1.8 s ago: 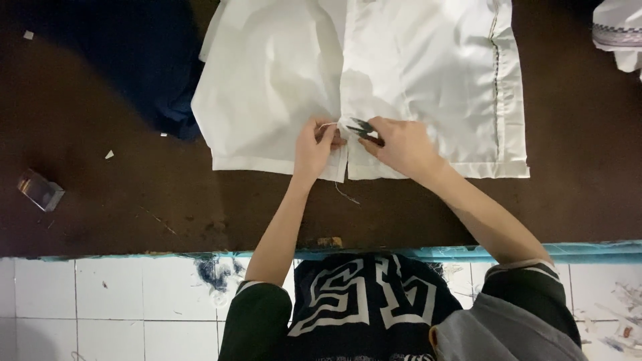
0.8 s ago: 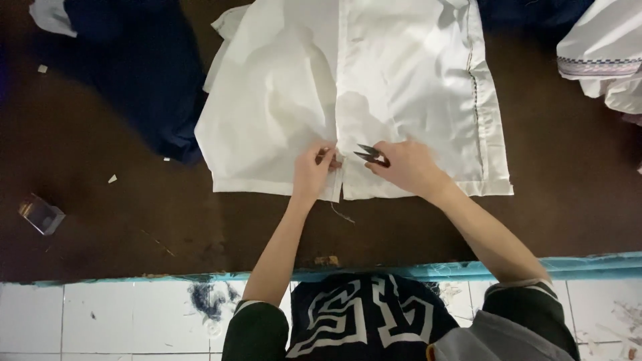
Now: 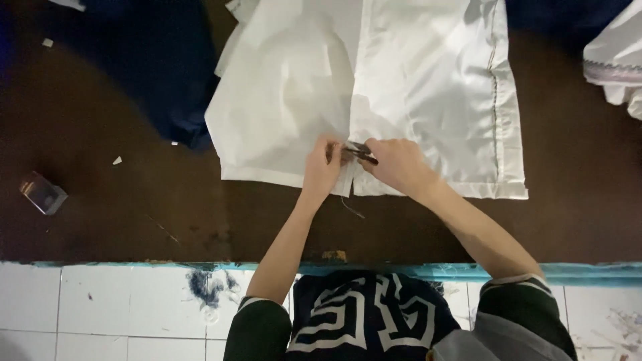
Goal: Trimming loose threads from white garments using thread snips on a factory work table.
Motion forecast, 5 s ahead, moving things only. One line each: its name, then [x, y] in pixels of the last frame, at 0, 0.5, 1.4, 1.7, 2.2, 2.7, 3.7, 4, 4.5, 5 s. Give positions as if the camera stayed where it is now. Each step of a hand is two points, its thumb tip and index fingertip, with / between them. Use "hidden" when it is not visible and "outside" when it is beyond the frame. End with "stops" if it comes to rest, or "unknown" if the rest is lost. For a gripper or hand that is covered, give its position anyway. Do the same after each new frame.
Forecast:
white shirt with embroidered trim: [366, 97] [364, 106] [363, 106] [363, 103] [357, 105] [363, 115] [367, 113] stops
black thread snips: [361, 152] [384, 158] [355, 154] [360, 155] [437, 167] [350, 232] [371, 207] [356, 190] [353, 177] [366, 185]
left hand: [343, 143]/[344, 147] [351, 146]/[343, 134] [342, 142]/[339, 146] [336, 141]/[336, 145] [465, 303]/[471, 288] [338, 196]/[339, 193] [335, 192]/[337, 195] [333, 190]/[338, 191] [340, 189]/[333, 181] [332, 181]/[336, 183]
right hand: [365, 160]/[374, 156] [379, 167]/[390, 157] [358, 162]/[373, 160] [362, 161]/[376, 164] [425, 176]/[434, 158] [361, 230]/[363, 227] [371, 219]/[377, 200] [355, 194]/[351, 186] [350, 182]/[346, 176] [363, 194]/[369, 179]

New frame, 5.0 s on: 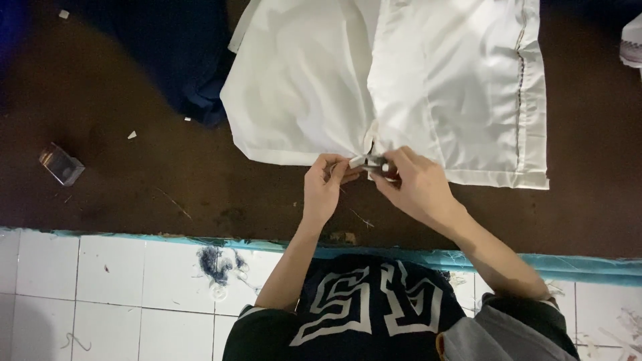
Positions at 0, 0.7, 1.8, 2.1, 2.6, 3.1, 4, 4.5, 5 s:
white shirt with embroidered trim: [386, 88] [388, 91] [409, 84] [409, 84] [403, 85] [388, 82] [389, 88] stops
black thread snips: [378, 165] [365, 182] [555, 199] [570, 204] [382, 181] [423, 153] [402, 156] [407, 158] [410, 159]
left hand: [344, 161]/[347, 163] [348, 173]/[350, 175] [484, 322]/[499, 303] [419, 211]/[421, 187] [358, 169]/[368, 162] [389, 149]/[390, 142] [387, 150]/[391, 145] stops
right hand: [375, 175]/[382, 160] [367, 193]/[378, 189] [555, 204]/[557, 187] [567, 204]/[571, 196] [383, 184]/[387, 166] [411, 144]/[411, 142] [404, 161]/[405, 158] [407, 164]/[415, 156] [410, 163]/[417, 160]

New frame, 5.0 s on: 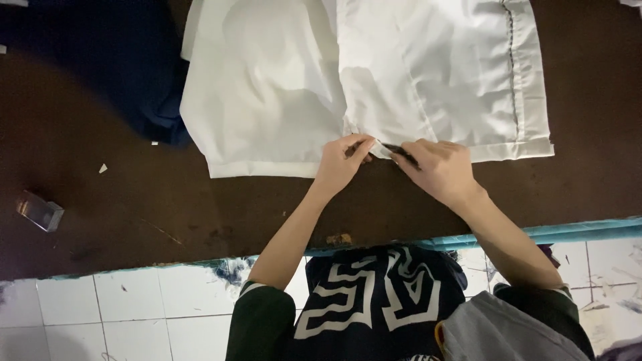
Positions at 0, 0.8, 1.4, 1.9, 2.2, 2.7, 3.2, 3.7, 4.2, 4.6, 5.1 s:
white shirt with embroidered trim: [363, 80] [393, 37] [368, 41] [380, 62] [406, 61] [425, 92] [428, 101] [446, 102] [445, 105] [440, 104] [417, 106]
black thread snips: [398, 151] [592, 165] [624, 197] [567, 136] [511, 140] [572, 175] [458, 144] [483, 129] outside outside outside
left hand: [372, 143]/[374, 142] [449, 212]/[448, 183] [510, 178]/[526, 145] [342, 176]/[329, 142] [446, 218]/[444, 170] [379, 248]/[368, 213] outside outside outside outside [537, 287]/[577, 269]
right hand: [398, 155]/[406, 151] [573, 158]/[590, 146] [615, 188]/[624, 190] [554, 133]/[571, 122] [492, 132]/[511, 106] [546, 182]/[565, 161] [440, 148]/[449, 142] [463, 135]/[480, 134] outside outside outside

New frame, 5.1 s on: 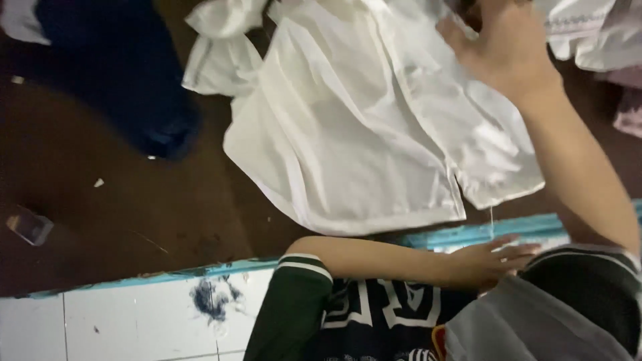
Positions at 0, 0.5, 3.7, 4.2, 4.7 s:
white shirt with embroidered trim: [376, 118] [395, 125] [353, 66] [361, 67] [339, 68]
black thread snips: [467, 14] [495, 251] hidden [408, 116] [459, 116]
left hand: [500, 280]/[529, 259] [299, 200]/[300, 189] [252, 84]/[249, 101] [257, 93]/[258, 108] [259, 118]/[260, 123]
right hand: [446, 24]/[474, 24] [489, 244]/[484, 215] [602, 55]/[616, 39] [417, 123]/[424, 106] unknown

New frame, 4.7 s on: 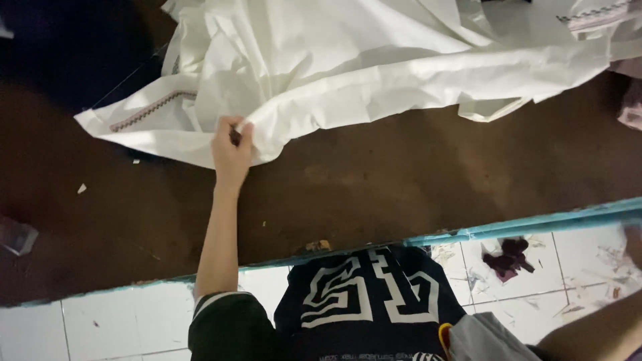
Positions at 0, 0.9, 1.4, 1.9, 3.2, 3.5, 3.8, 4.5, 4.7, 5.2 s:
white shirt with embroidered trim: [331, 66] [342, 102] [365, 111] [377, 109] [381, 120] [380, 122] [385, 117] [388, 106] [385, 110] [386, 111]
black thread snips: [457, 114] [551, 114] [435, 97] [443, 165] [359, 145] [342, 167] [332, 165] [366, 137] [363, 141] [342, 169]
left hand: [247, 123]/[249, 128] [285, 217]/[272, 212] [279, 137]/[272, 117] [285, 161]/[280, 144] [318, 160]/[320, 163] [315, 162]/[318, 165] [316, 162]/[318, 164] [324, 172]/[321, 173] [318, 173]/[316, 172] [316, 175]/[321, 173]

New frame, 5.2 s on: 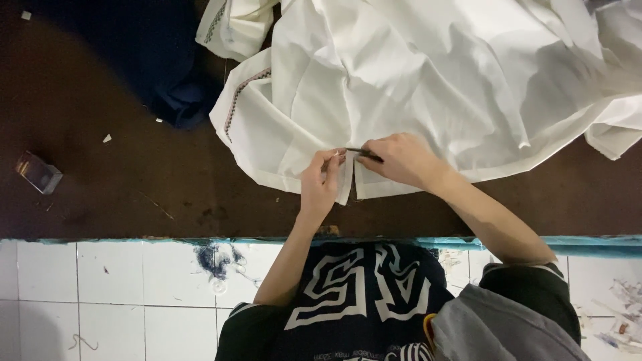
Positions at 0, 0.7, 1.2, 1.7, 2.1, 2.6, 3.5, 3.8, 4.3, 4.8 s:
white shirt with embroidered trim: [421, 98] [421, 98] [420, 101] [418, 104] [413, 106] [413, 106] [409, 112] stops
black thread snips: [364, 153] [389, 123] [369, 161] [381, 136] [379, 135] [367, 162] [360, 171] [363, 140] [360, 168] [368, 166]
left hand: [337, 155]/[342, 154] [350, 153]/[350, 152] [346, 156]/[344, 157] [351, 165]/[336, 151] [332, 164]/[334, 167] [321, 158]/[328, 162] [324, 165]/[327, 166] [345, 164]/[338, 163] [329, 165]/[332, 167] [331, 168]/[330, 164]
right hand: [365, 160]/[370, 154] [380, 135]/[385, 119] [366, 172]/[370, 161] [375, 146]/[377, 141] [370, 144]/[376, 140] [365, 172]/[368, 160] [365, 180]/[370, 171] [358, 153]/[366, 146] [358, 178]/[369, 171] [366, 173]/[375, 169]

